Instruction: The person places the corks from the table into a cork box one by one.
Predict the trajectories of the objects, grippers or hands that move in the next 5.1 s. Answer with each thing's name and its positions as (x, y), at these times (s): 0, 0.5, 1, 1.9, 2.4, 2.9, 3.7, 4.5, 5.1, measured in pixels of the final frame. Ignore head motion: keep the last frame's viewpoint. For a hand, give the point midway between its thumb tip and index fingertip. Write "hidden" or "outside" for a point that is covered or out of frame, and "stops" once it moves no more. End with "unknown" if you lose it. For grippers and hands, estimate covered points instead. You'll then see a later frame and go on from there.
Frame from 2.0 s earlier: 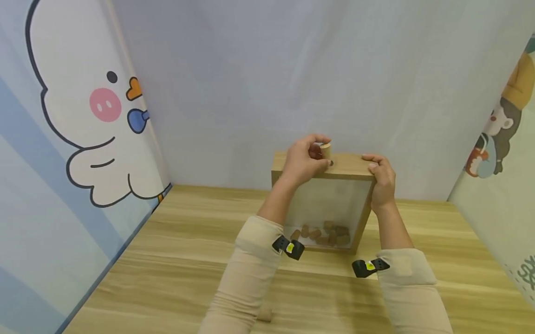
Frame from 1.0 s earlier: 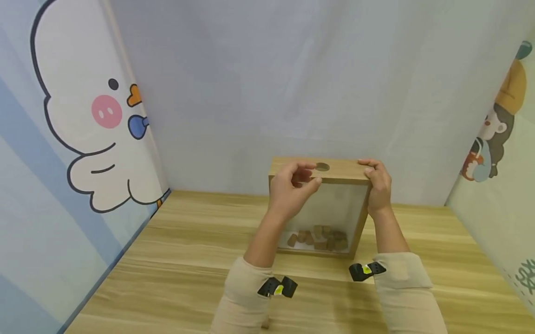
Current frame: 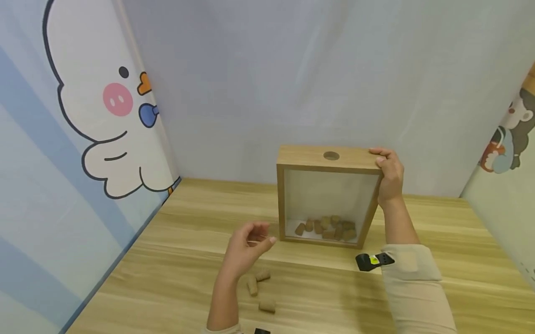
tan cork: (267, 305) (267, 305) (267, 305) (267, 305) (271, 303) (275, 273) (291, 229) (314, 174) (326, 136)
left hand: (270, 228) (267, 262) (271, 282) (271, 293) (272, 292) (275, 264) (288, 223) (310, 174) (322, 138)

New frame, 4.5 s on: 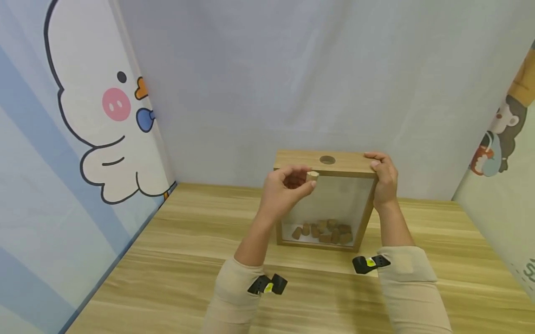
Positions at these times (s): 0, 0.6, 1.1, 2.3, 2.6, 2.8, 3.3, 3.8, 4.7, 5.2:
tan cork: (312, 177) (323, 141) (330, 142) hidden hidden hidden hidden hidden hidden hidden
tan cork: (252, 288) (252, 288) (252, 288) (252, 288) (252, 288) (252, 288) (252, 288) (252, 288) (253, 276) (263, 241)
left hand: (308, 177) (319, 142) (324, 144) (277, 205) (267, 216) (261, 224) (250, 254) (248, 274) (253, 270) (264, 236)

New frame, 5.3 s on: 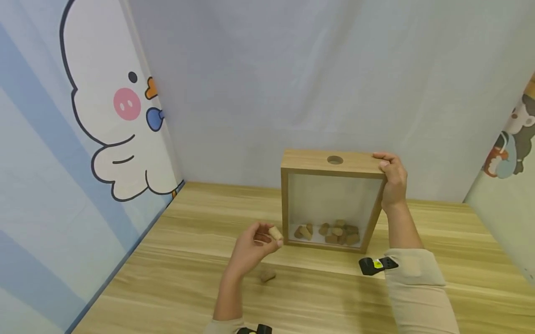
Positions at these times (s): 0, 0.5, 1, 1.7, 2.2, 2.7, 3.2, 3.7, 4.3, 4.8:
tan cork: (276, 234) (291, 207) (307, 179) (334, 144) (338, 145) hidden hidden hidden hidden hidden
left hand: (274, 230) (289, 206) (305, 179) (329, 146) (331, 149) (324, 157) (302, 200) (282, 230) (271, 254) (268, 264)

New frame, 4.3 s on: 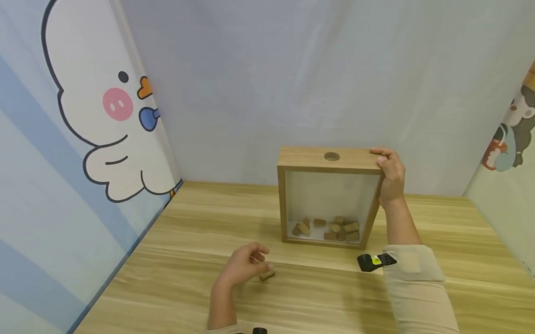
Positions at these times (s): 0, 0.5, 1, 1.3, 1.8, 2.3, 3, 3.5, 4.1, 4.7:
tan cork: (267, 275) (267, 275) (268, 274) (269, 271) (283, 241) (301, 218) (316, 171) (328, 145) (334, 143) hidden
left hand: (267, 253) (265, 263) (265, 269) (267, 265) (281, 238) (297, 216) (311, 170) (323, 148) stops

